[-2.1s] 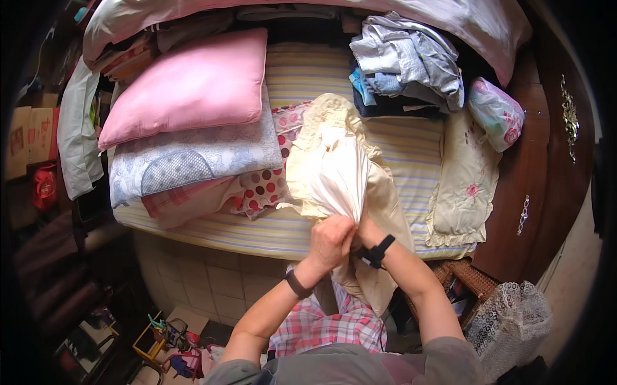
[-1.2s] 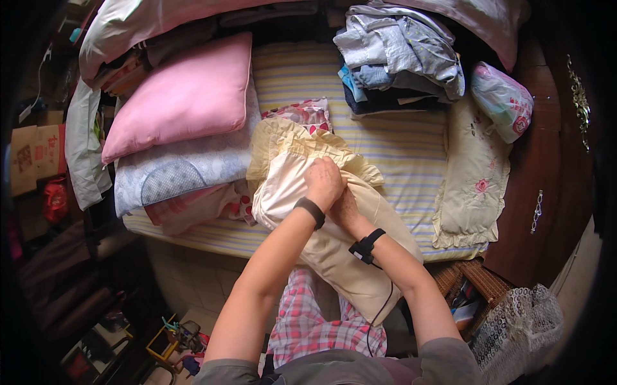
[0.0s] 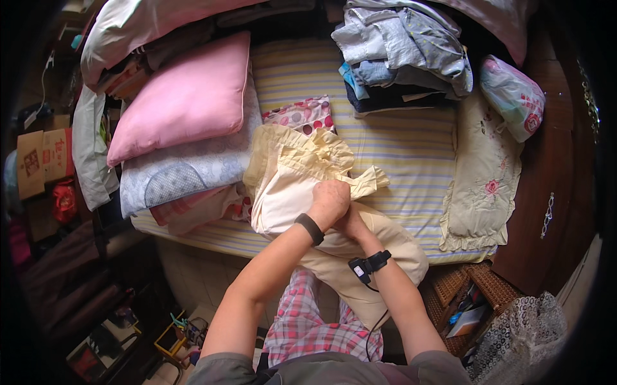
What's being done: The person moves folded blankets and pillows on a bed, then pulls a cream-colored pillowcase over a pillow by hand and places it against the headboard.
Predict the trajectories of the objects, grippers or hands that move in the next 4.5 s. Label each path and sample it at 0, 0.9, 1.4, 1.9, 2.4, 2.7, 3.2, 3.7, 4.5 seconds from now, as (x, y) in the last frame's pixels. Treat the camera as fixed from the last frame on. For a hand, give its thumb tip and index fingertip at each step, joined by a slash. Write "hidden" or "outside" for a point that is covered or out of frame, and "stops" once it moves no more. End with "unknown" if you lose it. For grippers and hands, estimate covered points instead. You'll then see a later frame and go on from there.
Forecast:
cream ruffled floral pillowcase: (299, 177) (335, 176) (359, 159) (359, 150) (343, 159) (341, 162) (308, 190) (295, 179) (318, 191)
beige pillow insert: (357, 241) (352, 236) (367, 221) (367, 219) (359, 224) (366, 225) (365, 227) (355, 229) (353, 236)
left hand: (343, 195)/(339, 196) (314, 223)/(304, 201) (320, 192)/(311, 176) (337, 189)/(332, 182) (350, 214)/(348, 207) (350, 229)/(350, 225) (339, 262)/(329, 260) (354, 184)/(353, 181) (393, 247)/(394, 241)
right hand: (323, 214)/(328, 198) (382, 197)/(390, 181) (407, 183)/(415, 168) (355, 194)/(357, 184) (362, 208)/(361, 193) (346, 213)/(344, 195) (319, 237)/(319, 216) (327, 215)/(333, 194) unknown

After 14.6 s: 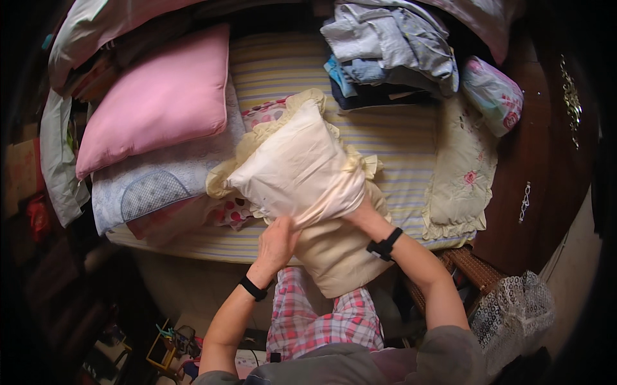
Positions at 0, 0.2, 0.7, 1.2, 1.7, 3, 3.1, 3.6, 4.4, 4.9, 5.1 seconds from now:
cream ruffled floral pillowcase: (294, 166) (302, 163) (314, 171) (363, 172) (354, 209) (333, 201) (332, 199) (329, 205) (331, 195) (320, 150) (311, 161)
beige pillow insert: (323, 229) (328, 225) (340, 234) (366, 215) (413, 188) (333, 203) (333, 201) (329, 207) (332, 198) (324, 153) (315, 164)
left hand: (295, 230)/(291, 225) (295, 197)/(290, 193) (295, 164)/(291, 139) (323, 204)/(330, 156) (260, 250)/(266, 243) (253, 210)/(226, 213) (253, 214)/(235, 216) (244, 214)/(240, 209) (246, 203)/(239, 198) (326, 178)/(307, 155) (356, 211)/(338, 185)

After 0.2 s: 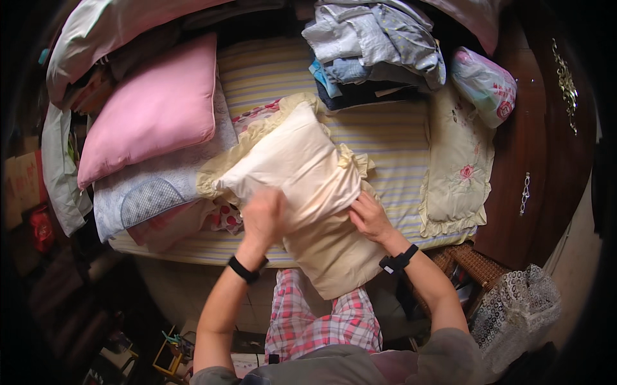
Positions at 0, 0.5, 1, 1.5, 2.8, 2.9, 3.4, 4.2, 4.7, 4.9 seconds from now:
cream ruffled floral pillowcase: (289, 166) (302, 173) (343, 170) (340, 208) (324, 202) (324, 200) (320, 206) (321, 196) (309, 152) (299, 163)
beige pillow insert: (318, 226) (331, 234) (349, 214) (400, 183) (325, 204) (324, 202) (321, 208) (322, 198) (312, 155) (303, 166)
left hand: (284, 199)/(278, 196) (281, 167)/(276, 143) (294, 204)/(294, 156) (246, 253)/(251, 245) (247, 215)/(222, 219) (247, 219)/(230, 221) (237, 219)/(234, 214) (236, 208)/(230, 203) (315, 179)/(293, 157) (346, 211)/(325, 185)
right hand: (354, 207)/(351, 192) (363, 187)/(362, 187) (438, 221)/(435, 216) (399, 283)/(398, 281) (400, 178)/(396, 175) (386, 212)/(386, 201) (409, 215)/(409, 205) (416, 145)/(417, 145) (394, 188)/(388, 184) (396, 198)/(385, 196)

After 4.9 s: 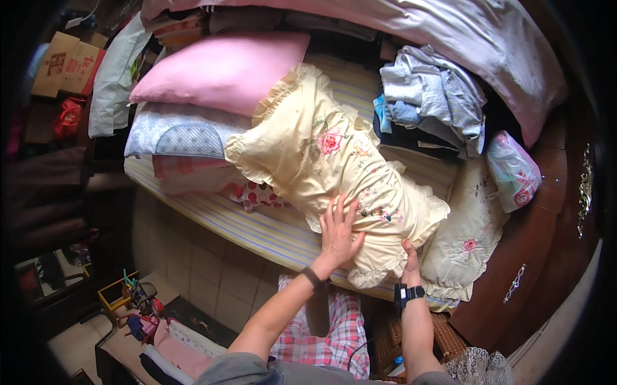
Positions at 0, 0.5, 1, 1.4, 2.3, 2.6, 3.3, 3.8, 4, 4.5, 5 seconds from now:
cream ruffled floral pillowcase: (339, 173) (482, 329) (411, 246) (407, 248) (408, 241) (404, 239) (395, 236) (398, 242) (396, 237) (386, 241) (388, 244)
beige pillow insert: (341, 177) (483, 337) (364, 246) (348, 251) (343, 246) (338, 243) (332, 245) (336, 242) (330, 241) (333, 230) (322, 247)
left hand: (360, 229)/(354, 199) (396, 377)/(416, 322) (327, 262)/(322, 245) (312, 245)/(295, 226) (363, 232)/(366, 241) (356, 222)/(360, 227) (344, 233)/(347, 226) (340, 252)/(349, 241) (346, 262)/(350, 255) (318, 279)/(315, 283) (314, 221)/(313, 218)
right hand: (405, 241)/(396, 237) outside/(464, 354) (325, 266)/(353, 253) (338, 271)/(344, 269) (361, 280)/(366, 277) (355, 275)/(362, 272) (347, 251)/(350, 248) (345, 288)/(349, 281) (337, 282)/(331, 276) (307, 274)/(316, 271) (322, 295)/(324, 292)

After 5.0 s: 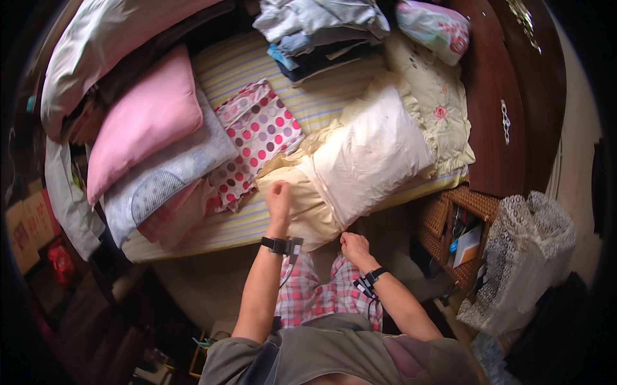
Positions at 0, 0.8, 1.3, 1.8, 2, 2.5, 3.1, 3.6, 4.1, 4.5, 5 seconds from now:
cream ruffled floral pillowcase: (364, 159) (358, 162) (358, 153) (358, 144) (358, 144) (358, 144) (357, 141) (357, 141) (359, 142) (342, 156) (339, 159)
beige pillow insert: (313, 200) (312, 193) (337, 194) (357, 192) (356, 193) (355, 193) (359, 184) (353, 187) (346, 190) (330, 197) (332, 194)
left hand: (289, 185)/(287, 184) (302, 210)/(290, 209) (318, 204)/(318, 201) (330, 179)/(322, 178) (327, 180)/(323, 178) (331, 185)/(328, 183) (322, 178)/(322, 177) (327, 178)/(321, 177) (317, 187)/(318, 187) (307, 186)/(312, 192) (310, 193)/(305, 195)
right hand: (343, 238)/(343, 235) (299, 228)/(306, 204) (339, 201)/(337, 184) (366, 196)/(357, 180) (365, 196)/(358, 183) (367, 195)/(360, 181) (374, 180)/(364, 164) (365, 187)/(357, 172) (360, 186)/(354, 160) (351, 196)/(322, 179) (320, 196)/(310, 188)

